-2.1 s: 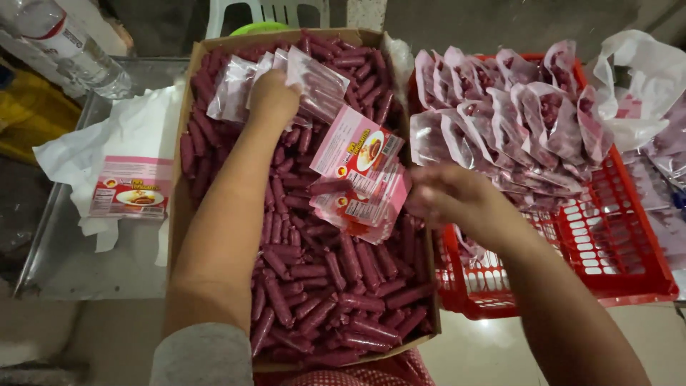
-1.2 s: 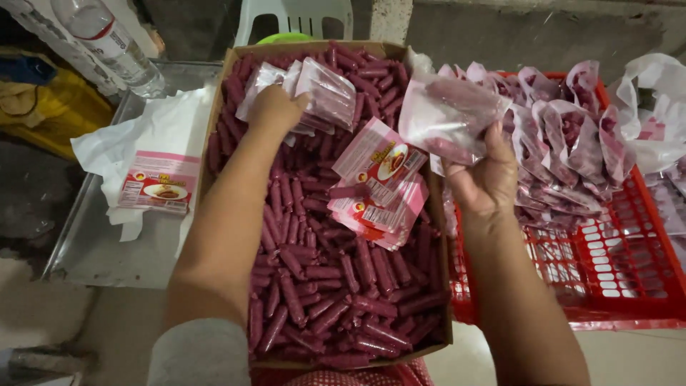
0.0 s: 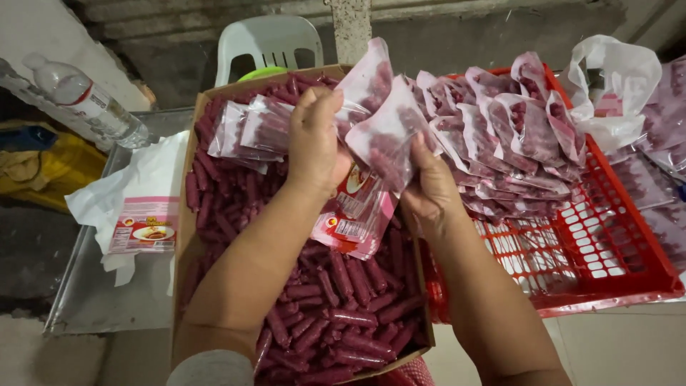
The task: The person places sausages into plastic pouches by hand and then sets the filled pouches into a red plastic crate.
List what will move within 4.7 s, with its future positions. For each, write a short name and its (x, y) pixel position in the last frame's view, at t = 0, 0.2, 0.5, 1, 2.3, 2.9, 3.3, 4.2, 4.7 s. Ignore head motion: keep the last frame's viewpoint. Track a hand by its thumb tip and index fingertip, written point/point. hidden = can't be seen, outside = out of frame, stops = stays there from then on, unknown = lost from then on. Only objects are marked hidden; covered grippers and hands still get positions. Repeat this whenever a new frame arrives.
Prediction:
translucent pink sausage pouch: (390, 135) (400, 128) (387, 130) (377, 137) (331, 205) (312, 269) stops
bunch of filled sausage pouches: (364, 88) (356, 90) (340, 88) (330, 87) (241, 129) (329, 149) (385, 133) (374, 145) (385, 144)
filled sausage pouch: (268, 125) (268, 125) (268, 125) (268, 125) (268, 125) (268, 125) (268, 132) (315, 78) hidden
left hand: (340, 96)/(330, 110) (330, 91)/(320, 105) (313, 88)/(303, 102) (301, 87)/(298, 92) (191, 121)/(206, 103) (301, 149)/(302, 137) (250, 118)/(243, 111) (288, 63)/(283, 68) (276, 114)/(272, 103)
right hand: (414, 135)/(403, 119) (430, 130)/(408, 126) (393, 165)/(400, 113) (419, 163)/(389, 107) (346, 180)/(333, 186) (362, 174)/(338, 167) (414, 139)/(402, 115) (433, 134)/(383, 119) (407, 138)/(401, 127)

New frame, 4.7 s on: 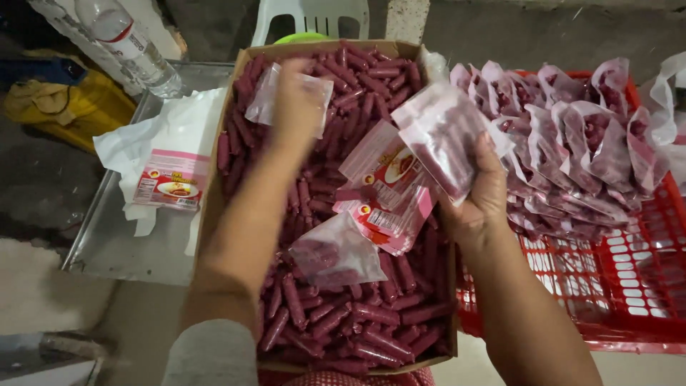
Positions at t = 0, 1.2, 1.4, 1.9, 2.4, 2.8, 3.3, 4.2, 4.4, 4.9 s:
bunch of filled sausage pouches: (445, 137) (464, 144) (454, 138) (463, 138) (472, 142) (472, 149) (544, 168) (519, 260) (505, 253) (506, 253)
filled sausage pouch: (289, 99) (451, 138) hidden hidden hidden hidden hidden hidden hidden hidden
filled sausage pouch: hidden (290, 102) (290, 102) (290, 109) (280, 104) (424, 107) hidden hidden hidden hidden
left hand: (326, 85)/(324, 72) (415, 98)/(416, 101) (361, 80)/(355, 76) (282, 84)/(265, 95) (279, 82)/(271, 80) (420, 86)/(413, 97) (519, 160)/(474, 103) (544, 254)/(517, 231) (532, 236)/(523, 201) (333, 196)/(340, 176)
right hand: (476, 136)/(463, 121) (505, 137)/(454, 116) (474, 137)/(455, 123) (496, 140)/(473, 125) (509, 140)/(476, 134) (502, 158)/(476, 134) (554, 159)/(523, 138) (536, 267)/(540, 254) (534, 239)/(537, 239) (554, 233)/(550, 218)

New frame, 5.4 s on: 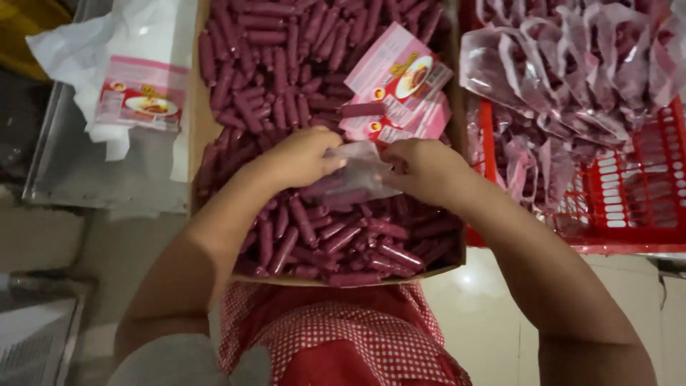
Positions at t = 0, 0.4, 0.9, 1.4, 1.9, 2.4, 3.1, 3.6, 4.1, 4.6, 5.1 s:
translucent pink sausage pouch: (357, 174) (335, 145) (346, 98) (354, 122) (120, 85) (131, 91) stops
pink printed plastic pouch: (399, 73) (399, 73) (399, 73) (399, 73) (399, 73) (380, 62) (388, 35) (358, 69) (369, 94) (407, 93) (418, 98)
left hand: (340, 165)/(336, 155) (328, 136)/(326, 139) (300, 113)/(308, 112) (317, 124)/(319, 113) (105, 91)/(65, 82) (281, 66)/(282, 47) (345, 97)/(340, 74) (344, 76)/(332, 52) (355, 116)/(360, 112) (405, 100)/(396, 80) (353, 84)/(343, 60)
right hand: (380, 177)/(384, 157) (366, 146)/(370, 120) (372, 93)/(375, 80) (376, 117)/(385, 118) (401, 137)/(394, 119) (381, 84)/(398, 45) (400, 59)/(403, 22) (419, 70)/(411, 28) (396, 80)/(390, 85) (391, 72)/(402, 79) (438, 70)/(428, 54)

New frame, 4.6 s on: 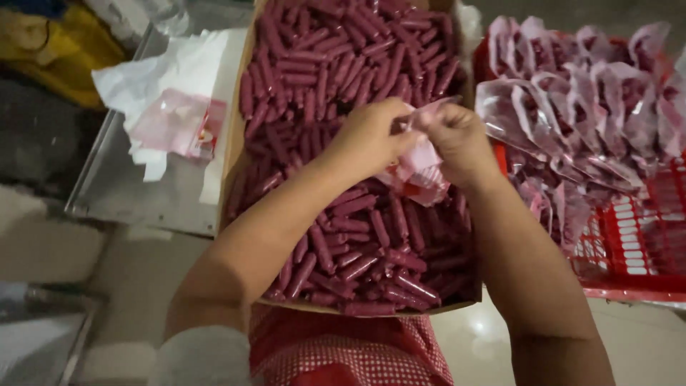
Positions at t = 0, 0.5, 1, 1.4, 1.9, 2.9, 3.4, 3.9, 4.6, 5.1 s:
pink printed plastic pouch: (423, 134) (433, 138) (431, 142) (424, 145) (423, 146) (429, 139) (386, 161) (353, 157) (350, 150) (367, 127)
handful of red sausages: hidden hidden (338, 184) (349, 191) (341, 178) (332, 157) (354, 188) (338, 174) (354, 160) (368, 148)
left hand: (421, 140)/(413, 123) (373, 124)/(364, 103) (352, 196)/(346, 160) (354, 215)/(355, 181) (346, 195)/(351, 171) (339, 182)/(346, 143) (372, 174)/(373, 162) (347, 162)/(352, 138) (359, 166)/(353, 151) (350, 126)/(362, 111)
right hand: (408, 115)/(418, 121) (452, 115)/(442, 101) (442, 115)/(435, 109) (435, 122)/(427, 110) (430, 122)/(420, 111) (434, 115)/(429, 99) (380, 134)/(371, 122) (352, 129)/(344, 127) (352, 127)/(343, 122) (398, 138)/(390, 84)

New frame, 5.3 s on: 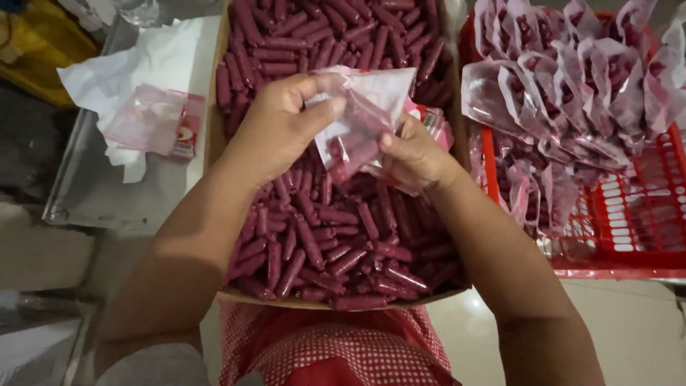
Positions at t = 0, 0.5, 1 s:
handful of red sausages: (359, 134) (360, 122) (368, 123)
left hand: (345, 107)/(358, 94) (337, 157)/(340, 102) (331, 142)/(332, 102)
right hand: (379, 146)/(352, 132) (372, 122)/(364, 113) (376, 151)/(354, 107)

